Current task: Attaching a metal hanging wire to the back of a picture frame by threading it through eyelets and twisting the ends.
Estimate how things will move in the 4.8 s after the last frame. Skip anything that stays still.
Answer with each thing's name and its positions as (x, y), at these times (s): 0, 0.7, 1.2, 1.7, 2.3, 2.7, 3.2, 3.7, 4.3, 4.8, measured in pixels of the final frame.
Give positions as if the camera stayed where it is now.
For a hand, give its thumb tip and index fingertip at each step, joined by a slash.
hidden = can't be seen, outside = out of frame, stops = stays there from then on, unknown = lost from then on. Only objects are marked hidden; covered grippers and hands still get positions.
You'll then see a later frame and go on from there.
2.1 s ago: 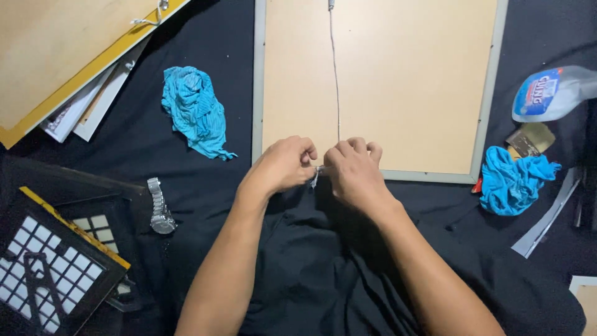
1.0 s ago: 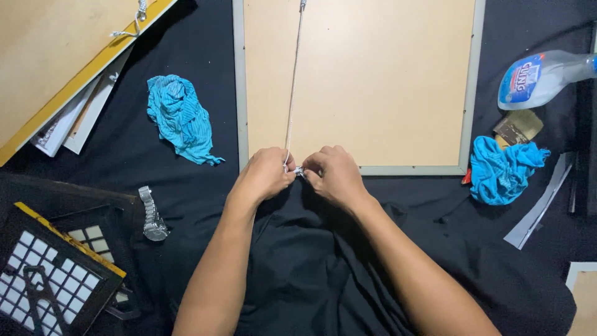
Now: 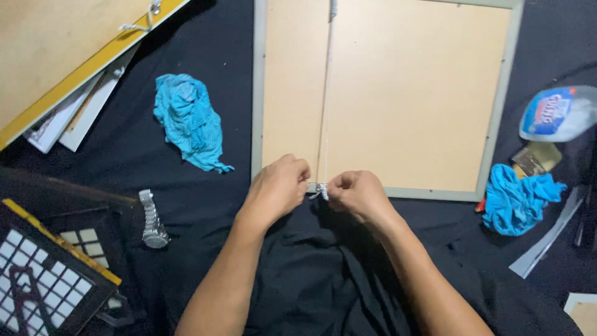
silver hanging wire: (327, 98) (334, 104) (333, 102) (336, 101) (335, 103) (337, 103) (338, 105) (339, 105) (338, 104) (325, 104)
left hand: (305, 179)/(306, 181) (315, 179)/(314, 185) (316, 187)/(312, 192) (317, 190)/(313, 196) (315, 188)/(310, 197) (318, 188)/(314, 193) (322, 190)/(316, 192) (320, 188)/(315, 190) (320, 186)/(316, 193) (316, 192)/(307, 194)
right hand: (327, 187)/(329, 193) (330, 196)/(333, 194) (333, 193)/(329, 189) (334, 191)/(332, 189) (334, 190)/(333, 192) (336, 192)/(337, 193) (335, 191)/(335, 188) (335, 192)/(334, 192) (331, 201)/(331, 198) (332, 196)/(322, 195)

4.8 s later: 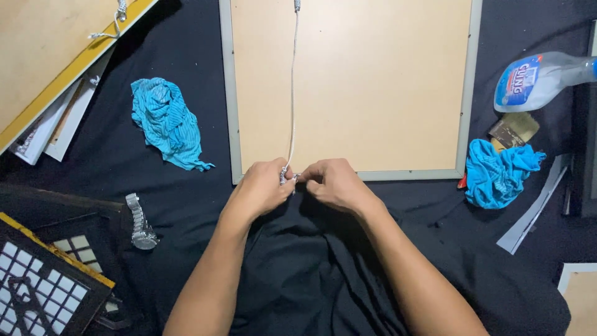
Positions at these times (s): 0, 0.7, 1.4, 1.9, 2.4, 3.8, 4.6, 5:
right hand: (309, 182)/(300, 183) (300, 183)/(300, 183) (297, 183)/(301, 183) (300, 183)/(302, 180) (295, 182)/(298, 181) (300, 181)/(304, 184) (299, 178)/(304, 182) (304, 171)/(302, 178)

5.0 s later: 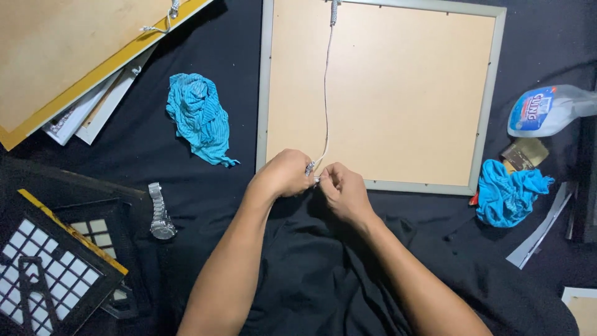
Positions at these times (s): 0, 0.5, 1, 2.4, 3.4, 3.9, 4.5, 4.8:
left hand: (310, 174)/(306, 181) (312, 171)/(306, 182) (312, 173)/(302, 179) (329, 169)/(332, 170) (333, 165)/(327, 163) (331, 168)/(319, 167) (338, 165)/(333, 160) (322, 178)/(320, 173)
right hand: (327, 176)/(324, 182) (322, 178)/(319, 181) (320, 188)/(321, 197) (329, 172)/(333, 178) (325, 181)/(323, 179) (318, 191)/(326, 200) (325, 172)/(323, 171) (331, 170)/(329, 164)

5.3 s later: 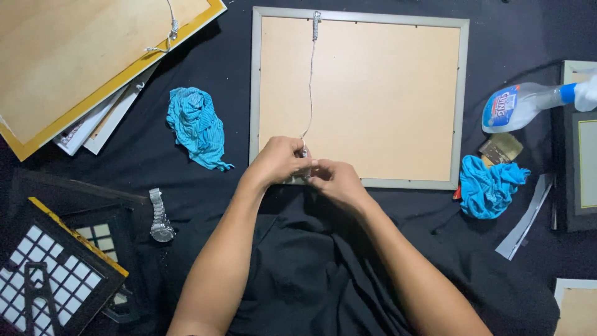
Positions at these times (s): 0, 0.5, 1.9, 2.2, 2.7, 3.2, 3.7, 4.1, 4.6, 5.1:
left hand: (314, 163)/(308, 163) (314, 161)/(306, 162) (318, 185)/(310, 172) (311, 175)/(312, 169) (315, 169)/(316, 161) (309, 163)/(311, 158) (313, 156)/(308, 156) (311, 159)/(307, 151) (319, 181)/(310, 177) (313, 163)/(301, 166)
right hand: (311, 177)/(307, 169) (311, 179)/(311, 178) (311, 169)/(310, 168) (316, 167)/(315, 156) (310, 181)/(308, 178) (315, 173)/(320, 179) (314, 173)/(309, 177) (314, 169)/(313, 171) (316, 160)/(314, 158) (313, 175)/(311, 173)

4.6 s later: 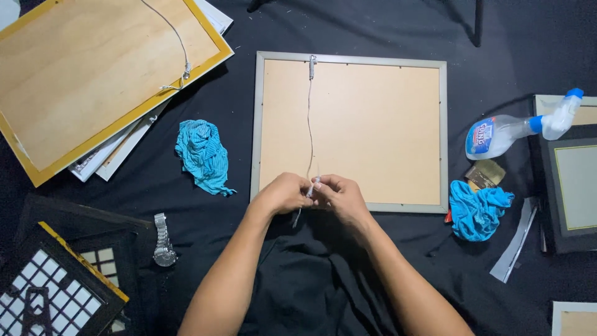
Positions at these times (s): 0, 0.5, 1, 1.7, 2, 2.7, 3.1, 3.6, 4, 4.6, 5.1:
silver hanging wire: (312, 147) (305, 144) (302, 144) (305, 146) (305, 143) (310, 147) (306, 145) (296, 143) (300, 140) (300, 138) (310, 142)
left hand: (317, 205)/(308, 202) (311, 189)/(299, 191) (315, 188)/(299, 191) (313, 206)/(316, 200) (306, 186)/(306, 192) (314, 196)/(311, 191) (311, 187)/(306, 187) (307, 167)/(305, 171) (308, 162)/(308, 168) (306, 159)/(306, 167) (315, 170)/(320, 161)
right hand: (314, 185)/(311, 183) (311, 199)/(309, 198) (311, 203)/(316, 211) (309, 193)/(312, 200) (314, 198)/(316, 197) (313, 188)/(314, 187) (305, 203)/(302, 201) (297, 213)/(287, 199) (305, 205)/(298, 175) (309, 198)/(307, 193) (306, 208)/(309, 204)

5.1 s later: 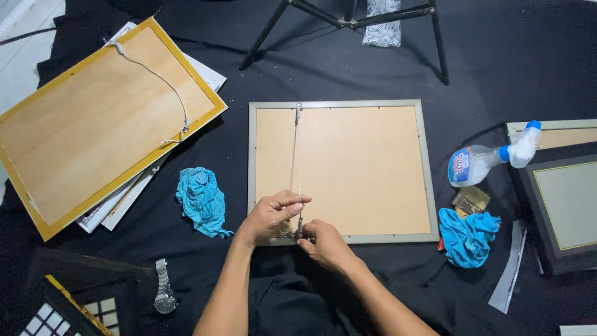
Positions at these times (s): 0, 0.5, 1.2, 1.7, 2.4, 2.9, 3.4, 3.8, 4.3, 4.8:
left hand: (304, 206)/(309, 197) (301, 206)/(307, 194) (298, 204)/(305, 194) (301, 207)/(307, 195) (300, 205)/(307, 193) (299, 206)/(306, 194) (298, 206)/(306, 194) (299, 208)/(307, 194) (297, 207)/(306, 194) (291, 196)/(293, 188)
right hand: (301, 242)/(303, 238) (308, 239)/(307, 239) (301, 243)/(302, 237) (302, 231)/(309, 233) (310, 226)/(307, 219) (305, 238)/(306, 236) (304, 236)/(303, 235) (298, 240)/(298, 238) (289, 284)/(284, 290) (304, 227)/(301, 224)

